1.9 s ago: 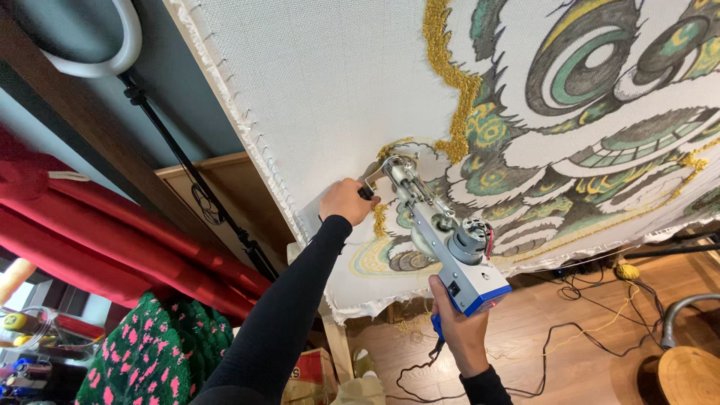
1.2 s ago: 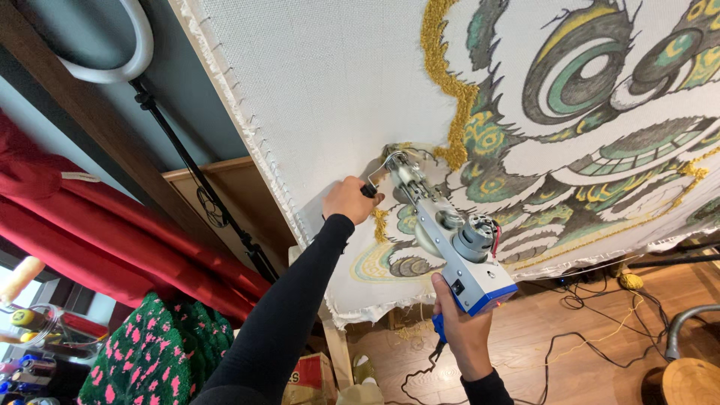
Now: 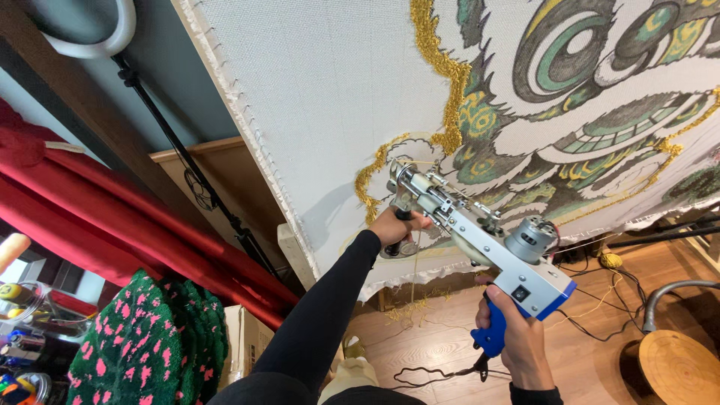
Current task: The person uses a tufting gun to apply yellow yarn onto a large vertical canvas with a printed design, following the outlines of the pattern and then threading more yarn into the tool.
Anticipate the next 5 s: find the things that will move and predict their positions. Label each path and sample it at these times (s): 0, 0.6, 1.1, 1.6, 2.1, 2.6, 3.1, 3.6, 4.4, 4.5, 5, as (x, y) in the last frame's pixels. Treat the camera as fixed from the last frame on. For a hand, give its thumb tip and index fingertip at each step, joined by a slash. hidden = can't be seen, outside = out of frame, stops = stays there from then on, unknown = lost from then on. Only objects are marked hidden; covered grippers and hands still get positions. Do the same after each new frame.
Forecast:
blue and silver tufting gun: (491, 247) (478, 247) (467, 241) (434, 232) (432, 225) (434, 219) (444, 223) (504, 239) (490, 246) stops
yellow yarn strand: (415, 270) (400, 271) (401, 272) (396, 261) hidden hidden hidden (433, 259) (421, 268) stops
left hand: (425, 220)/(427, 224) (422, 228)/(414, 232) (417, 218)/(411, 226) (374, 192)/(356, 190) (374, 185)/(350, 178) (372, 181)/(349, 175) (384, 181)/(363, 187) (438, 207)/(432, 205) (430, 225)/(429, 231) stops
right hand: (491, 288)/(480, 281) (480, 285)/(469, 281) (467, 279)/(462, 274) (421, 261)/(428, 267) (420, 256)/(426, 261) (419, 250)/(423, 257) (430, 251)/(433, 255) (508, 285)/(497, 278) (495, 288)/(482, 283) stops

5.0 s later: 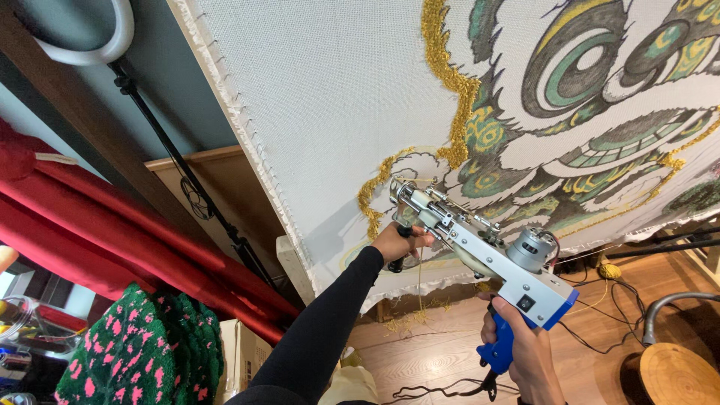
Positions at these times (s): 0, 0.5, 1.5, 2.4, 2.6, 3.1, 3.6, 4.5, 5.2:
blue and silver tufting gun: (491, 258) (491, 257) (456, 233) (454, 227) (456, 227) (456, 226) (456, 224) (462, 221) (508, 233)
yellow yarn strand: (420, 281) (417, 281) (417, 272) hidden hidden hidden hidden hidden (442, 263)
left hand: (432, 239)/(429, 241) (432, 238)/(425, 235) (395, 200)/(381, 213) (394, 194)/(374, 206) (392, 193)/(373, 202) (391, 192)/(373, 202) (391, 188)/(372, 197) (397, 183)/(377, 196) (440, 207)/(434, 206)
right hand: (497, 301)/(483, 298) (499, 300)/(485, 297) (450, 266)/(460, 260) (450, 261)/(456, 264) (450, 259)/(454, 270) (451, 259)/(446, 265) (450, 258)/(446, 262) (459, 255)/(453, 263) (517, 277)/(497, 274)

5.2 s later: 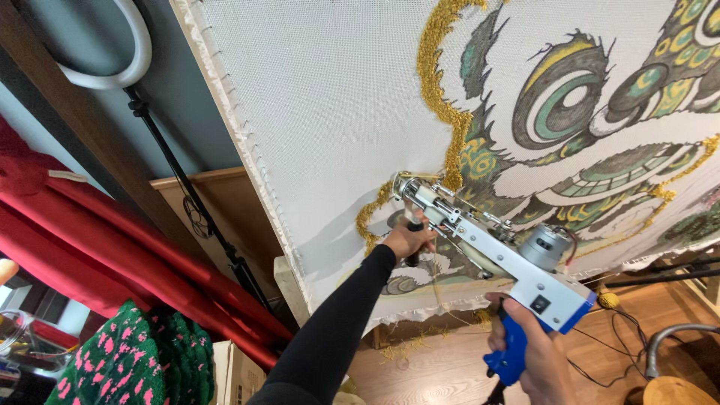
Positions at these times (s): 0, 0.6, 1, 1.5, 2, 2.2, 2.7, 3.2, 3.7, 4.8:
blue and silver tufting gun: (502, 258) (519, 272) (502, 270) (499, 267) (463, 254) (457, 248) (466, 244) (471, 240) (486, 244) (515, 265)
yellow yarn strand: (436, 287) (450, 301) (427, 301) (425, 297) (433, 283) (418, 293) hidden hidden hidden (442, 289)
left hand: (436, 231)/(430, 229) (442, 238)/(442, 238) (430, 241)/(431, 246) (430, 239)/(431, 246) (418, 223)/(413, 228) (413, 219)/(406, 224) (411, 215)/(405, 218) (412, 212)/(404, 217) (422, 220)/(422, 209) (438, 236)/(438, 235)
right hand: (509, 303)/(490, 299) (529, 322)/(505, 316) (510, 316)/(490, 312) (505, 310)/(485, 308) (461, 294)/(469, 293) (453, 289)/(457, 287) (461, 280)/(450, 284) (468, 277)/(456, 289) (487, 285)/(465, 288) (529, 312)/(498, 310)

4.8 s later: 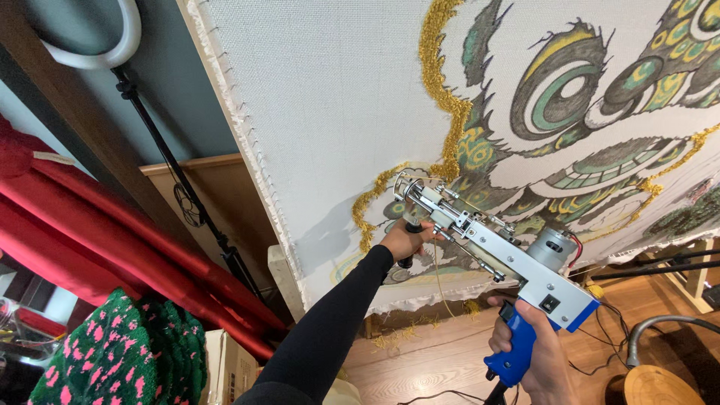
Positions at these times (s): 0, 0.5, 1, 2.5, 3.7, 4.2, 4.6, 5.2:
blue and silver tufting gun: (510, 258) (502, 252) (469, 237) (536, 256) (497, 265) (500, 296) (392, 272) (418, 290)
yellow yarn strand: (438, 281) (434, 280) hidden (461, 274) (452, 299) (458, 311) outside (430, 346)
left hand: (433, 229)/(433, 229) (432, 227)/(431, 227) (419, 210)/(417, 209) (458, 223)/(452, 223) (405, 262)/(400, 264) (412, 278)/(412, 281) (337, 271)/(338, 275) (348, 280)/(349, 288)
right hand: (523, 303)/(492, 301) (513, 297)/(484, 298) (467, 277)/(461, 274) (549, 306)/(511, 305) (469, 343)/(479, 312) (494, 348)/(502, 338) outside (716, 355)/outside

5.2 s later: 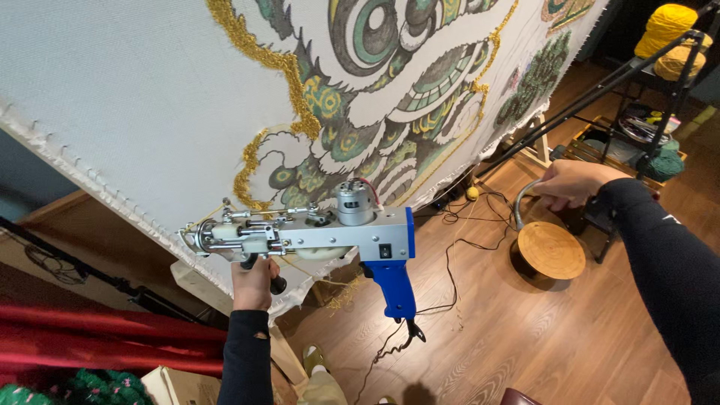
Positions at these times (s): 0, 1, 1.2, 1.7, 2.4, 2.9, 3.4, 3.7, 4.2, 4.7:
blue and silver tufting gun: (332, 237) (411, 201) (404, 196) (381, 185) (364, 180) (336, 179) (336, 175) (337, 169) (345, 166) (386, 177)
yellow yarn strand: (360, 279) (330, 272) (328, 262) (331, 246) (316, 241) (303, 230) hidden hidden hidden (329, 233)
left hand: (266, 256)/(268, 262) (345, 212)/(341, 221) (337, 197)/(341, 206) (321, 186)/(321, 196) (305, 181)/(299, 193) (266, 173)/(250, 178) (265, 169)/(251, 173) (262, 165)/(242, 167) (270, 160)/(251, 165) (325, 176)/(319, 162)
right hand: (534, 189)/(544, 200) (435, 225)/(419, 234) (425, 223)/(412, 229) (396, 210)/(386, 218) (374, 205)/(368, 213) (337, 208)/(337, 214) (338, 202)/(335, 214) (338, 196)/(332, 213) (347, 195)/(338, 210) (395, 206)/(381, 214)

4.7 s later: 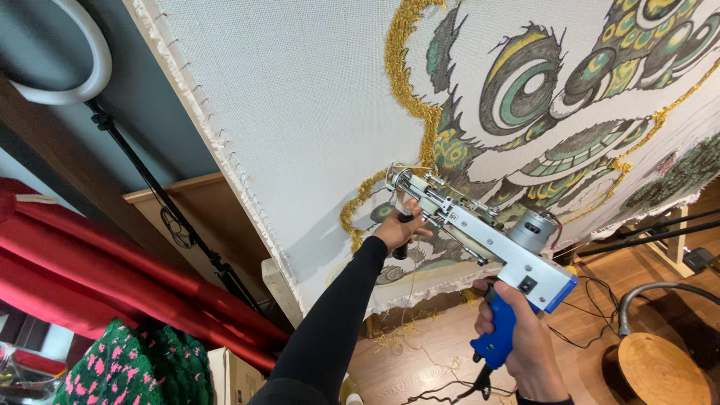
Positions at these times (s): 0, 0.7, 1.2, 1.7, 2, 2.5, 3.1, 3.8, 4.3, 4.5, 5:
blue and silver tufting gun: (492, 243) (493, 249) (484, 246) (447, 227) (446, 224) (451, 223) (469, 226) (515, 250) (486, 248) (486, 248) (475, 235)
yellow yarn strand: (413, 281) (411, 286) (396, 285) (392, 283) (387, 283) hidden hidden (417, 284) (404, 289) (402, 289) (402, 283)
left hand: (423, 219)/(419, 202) (422, 228)/(423, 231) (415, 230)/(416, 235) (393, 206)/(384, 214) (388, 201)/(377, 216) (391, 198)/(374, 217) (402, 202)/(394, 213) (438, 220)/(438, 219) (414, 229)/(412, 230) (415, 229)/(414, 230) (409, 220)/(408, 218)
right hand: (500, 285)/(479, 285) (505, 294)/(480, 295) (492, 287)/(471, 291) (447, 267)/(435, 271) (444, 261)/(432, 273) (451, 259)/(435, 271) (472, 265)/(449, 273) (529, 298)/(498, 297) (499, 291)/(473, 295) (498, 288)/(470, 293) (484, 274)/(462, 281)

